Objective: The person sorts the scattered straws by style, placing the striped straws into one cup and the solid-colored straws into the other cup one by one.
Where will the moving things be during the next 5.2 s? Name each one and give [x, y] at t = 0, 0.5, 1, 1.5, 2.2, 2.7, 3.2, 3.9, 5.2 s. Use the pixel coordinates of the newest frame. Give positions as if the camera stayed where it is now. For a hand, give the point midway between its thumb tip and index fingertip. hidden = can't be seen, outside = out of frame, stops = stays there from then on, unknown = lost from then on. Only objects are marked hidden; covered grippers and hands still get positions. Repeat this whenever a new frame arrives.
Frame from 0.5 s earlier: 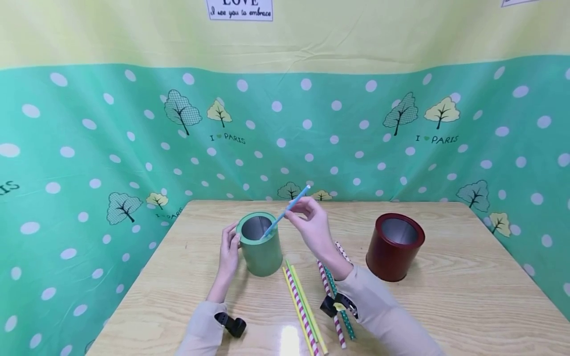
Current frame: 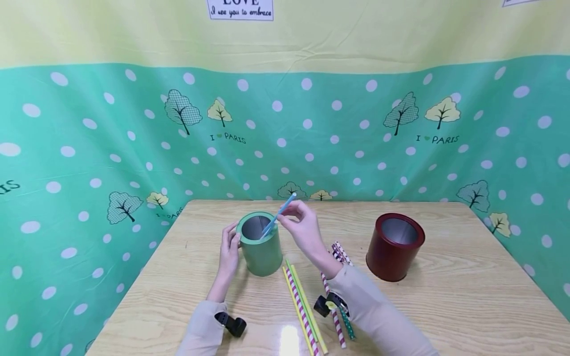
blue straw: [277, 218] [268, 230] stops
thick pale yellow straw: [308, 309] [308, 309] [308, 309] [308, 309] [313, 305] [317, 307] [325, 310] stops
right hand: [276, 213] [280, 220] [288, 247] [292, 278] [296, 290] [296, 295] [293, 301] stops

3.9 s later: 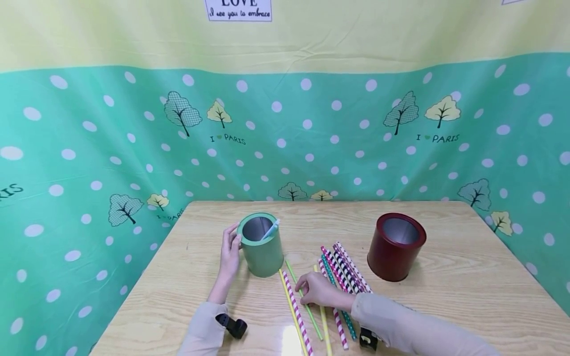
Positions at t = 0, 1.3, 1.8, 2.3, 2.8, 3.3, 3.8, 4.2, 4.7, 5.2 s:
light green straw: [303, 299] [302, 297] [304, 295] [302, 275] [304, 241] [303, 218] [289, 210] [280, 213] [268, 231] [268, 231]
right hand: [296, 301] [296, 303] [298, 295] [300, 271] [300, 244] [299, 219] [283, 214] [273, 217] [274, 223] [277, 249]

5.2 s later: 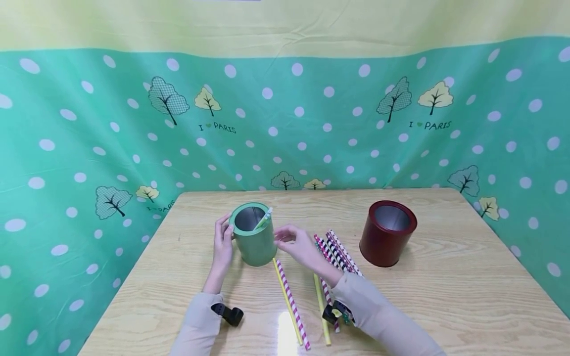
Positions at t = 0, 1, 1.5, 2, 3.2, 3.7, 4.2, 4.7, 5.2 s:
pink and white striped straw: [292, 304] [292, 304] [292, 304] [293, 305] [310, 306] stops
right hand: [271, 240] [274, 270] [275, 282] [276, 289] [275, 295] [276, 296] [278, 294] [279, 293] [282, 286]

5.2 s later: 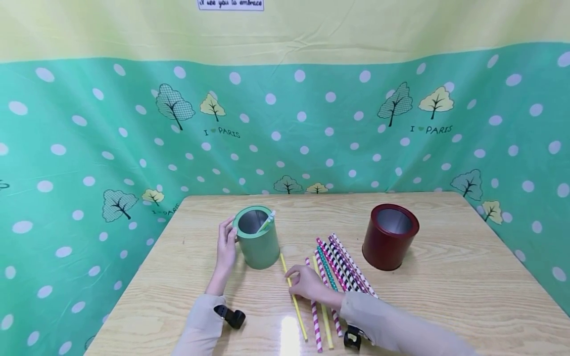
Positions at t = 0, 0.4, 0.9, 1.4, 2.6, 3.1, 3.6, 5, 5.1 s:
thin yellow straw: [293, 296] [293, 291] [291, 281] [289, 265] [285, 226] [284, 212] [275, 209] [264, 224] [264, 224]
right hand: [285, 288] [287, 282] [287, 268] [286, 255] [283, 223] [280, 214] [273, 209] [293, 224] [298, 226]

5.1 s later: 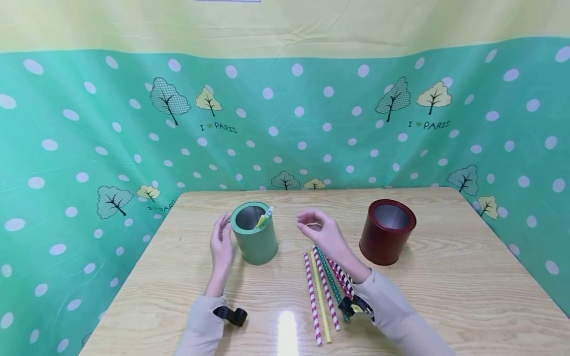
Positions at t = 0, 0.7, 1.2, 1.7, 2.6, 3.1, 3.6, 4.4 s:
left hand: [222, 220] [233, 227] [272, 243] [305, 265] [312, 287] [313, 295] stops
right hand: [295, 222] [332, 226] [361, 225] [388, 226] [401, 230] stops

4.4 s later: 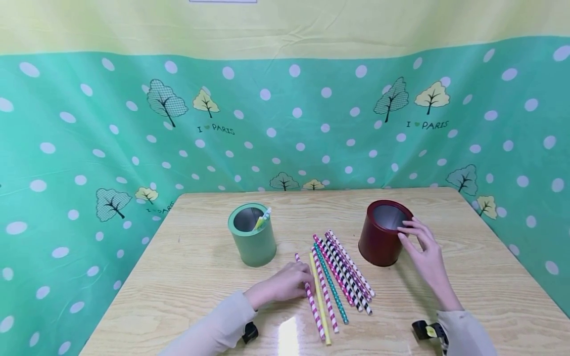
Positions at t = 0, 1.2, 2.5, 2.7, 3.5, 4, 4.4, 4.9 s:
pink and white striped straw: [310, 296] [324, 269] [332, 220] [335, 213] [356, 195] [370, 199] [376, 204] [381, 222]
left hand: [308, 298] [313, 265] [331, 224] [335, 218] [358, 199] [371, 202] [375, 204] [361, 216]

